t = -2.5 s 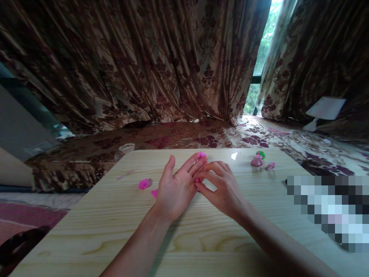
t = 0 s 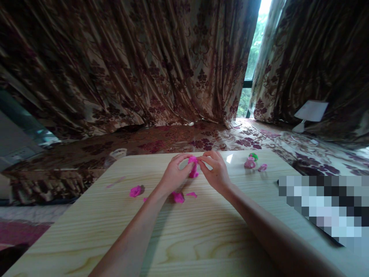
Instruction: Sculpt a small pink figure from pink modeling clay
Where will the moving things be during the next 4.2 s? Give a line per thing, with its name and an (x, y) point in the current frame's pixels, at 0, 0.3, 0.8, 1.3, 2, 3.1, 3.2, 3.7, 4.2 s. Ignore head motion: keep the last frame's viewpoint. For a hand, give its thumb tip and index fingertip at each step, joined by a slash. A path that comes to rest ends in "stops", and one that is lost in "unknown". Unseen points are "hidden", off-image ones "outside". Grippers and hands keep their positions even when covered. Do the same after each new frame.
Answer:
small pink clay strip: (192, 195) (192, 195) (192, 195) (192, 195) (192, 195) (193, 202) (193, 186) (192, 182) hidden
left hand: (194, 162)/(195, 157) (196, 161)/(195, 157) (194, 160)/(193, 154) (191, 158)/(191, 155) (178, 161)/(179, 160) (190, 184)/(195, 182) (192, 184)/(197, 183) (192, 181)/(196, 189) (183, 179)/(181, 183)
right hand: (201, 162)/(196, 159) (205, 162)/(196, 159) (207, 161)/(200, 158) (206, 166)/(194, 159) (206, 170)/(198, 168) (199, 202)/(197, 204) (198, 191)/(195, 192) (196, 184)/(190, 183) (205, 175)/(203, 178)

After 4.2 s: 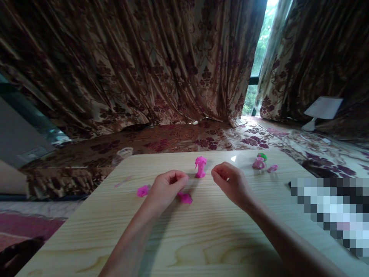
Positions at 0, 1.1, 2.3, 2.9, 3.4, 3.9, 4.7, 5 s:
left hand: (191, 180)/(190, 185) (197, 179)/(200, 188) (199, 178)/(203, 185) (197, 178)/(202, 177) (180, 166)/(204, 164) (167, 163)/(190, 157) (159, 163)/(183, 154) (162, 163)/(188, 156)
right hand: (214, 176)/(212, 179) (201, 186)/(198, 184) (205, 183)/(199, 181) (203, 186)/(195, 173) (195, 195)/(190, 173) (190, 204)/(183, 180) (183, 220)/(178, 189) (185, 215)/(182, 185)

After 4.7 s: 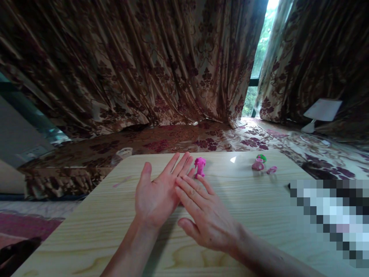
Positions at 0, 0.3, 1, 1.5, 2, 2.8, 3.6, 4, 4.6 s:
small pink clay strip: hidden hidden hidden hidden (189, 183) (207, 174) (203, 168) hidden hidden
left hand: (158, 163)/(183, 155) (162, 163)/(187, 156) (169, 165)/(192, 160) (163, 164)/(187, 158) (174, 167)/(195, 163) (174, 152)/(179, 150) (195, 159)/(199, 154) (197, 161)/(200, 155) (197, 161)/(202, 157)
right hand: (181, 221)/(176, 189) (183, 216)/(180, 185) (181, 218)/(180, 185) (181, 220)/(179, 190) (203, 188)/(196, 178) (210, 174)/(207, 173) (204, 170)/(202, 168) stops

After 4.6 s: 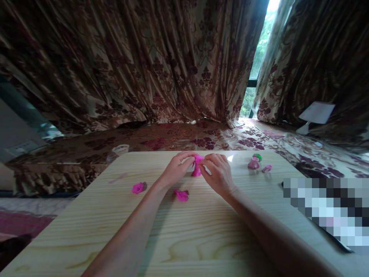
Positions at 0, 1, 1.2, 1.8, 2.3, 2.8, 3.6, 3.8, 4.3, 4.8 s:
left hand: (194, 158)/(199, 155) (199, 162)/(199, 155) (199, 162)/(199, 155) (199, 163)/(197, 152) (194, 162)/(194, 156) (198, 166)/(197, 158) stops
right hand: (201, 165)/(200, 165) (210, 165)/(204, 161) (209, 167)/(201, 159) (210, 167)/(203, 160) (211, 167)/(203, 160) (205, 162)/(203, 158) (203, 163)/(201, 159) (200, 162)/(197, 160) (206, 162)/(204, 159) (204, 163)/(203, 160)

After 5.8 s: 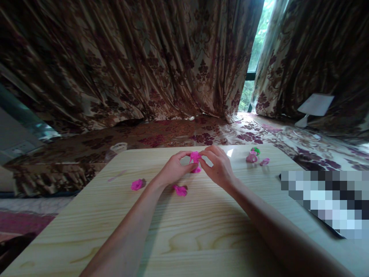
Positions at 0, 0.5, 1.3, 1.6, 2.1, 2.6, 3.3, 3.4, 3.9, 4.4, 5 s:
pink clay lump: (180, 191) (180, 191) (180, 191) (181, 193) (190, 207) (191, 204) (189, 206) (195, 215) (187, 218) stops
left hand: (198, 165)/(197, 154) (197, 162)/(196, 153) (179, 176)/(182, 171) (185, 199)/(189, 196) (191, 213)/(190, 211) (188, 217)/(192, 208) (191, 223)/(194, 214) (191, 214)/(192, 206) (201, 166)/(198, 163) (200, 166)/(201, 163) (196, 165)/(191, 163)
right hand: (201, 159)/(199, 156) (202, 160)/(198, 155) (218, 171)/(211, 170) (206, 199)/(197, 192) (193, 219)/(188, 210) (193, 218)/(192, 204) (198, 221)/(198, 200) (211, 212)/(208, 195) (224, 169)/(220, 162) (205, 159)/(202, 155) (209, 166)/(205, 164)

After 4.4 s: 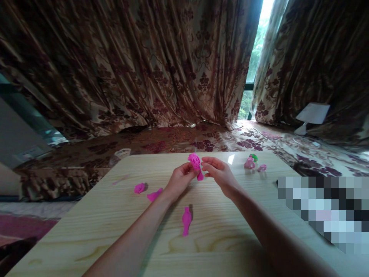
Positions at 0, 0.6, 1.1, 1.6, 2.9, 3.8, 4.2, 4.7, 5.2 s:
pink clay figure: (196, 165) (192, 166) (192, 166) (195, 169) (197, 183) stops
pink clay lump: (187, 220) (187, 220) (187, 220) (187, 220) (190, 221) (190, 221) (191, 228) (161, 227) (157, 237)
left hand: (200, 171)/(200, 168) (196, 170)/(191, 168) (193, 175)/(192, 171) (192, 178)/(193, 177) (197, 232)/(199, 220) (189, 229)/(194, 221) (185, 228)/(190, 228) (169, 224)/(168, 220) (187, 213)/(200, 215)
right hand: (204, 164)/(202, 160) (208, 171)/(205, 169) (197, 175)/(196, 173) (198, 178)/(200, 181) (196, 216)/(192, 213) (197, 217)/(193, 214) (193, 230)/(186, 219) (204, 213)/(197, 209) (201, 221)/(194, 218)

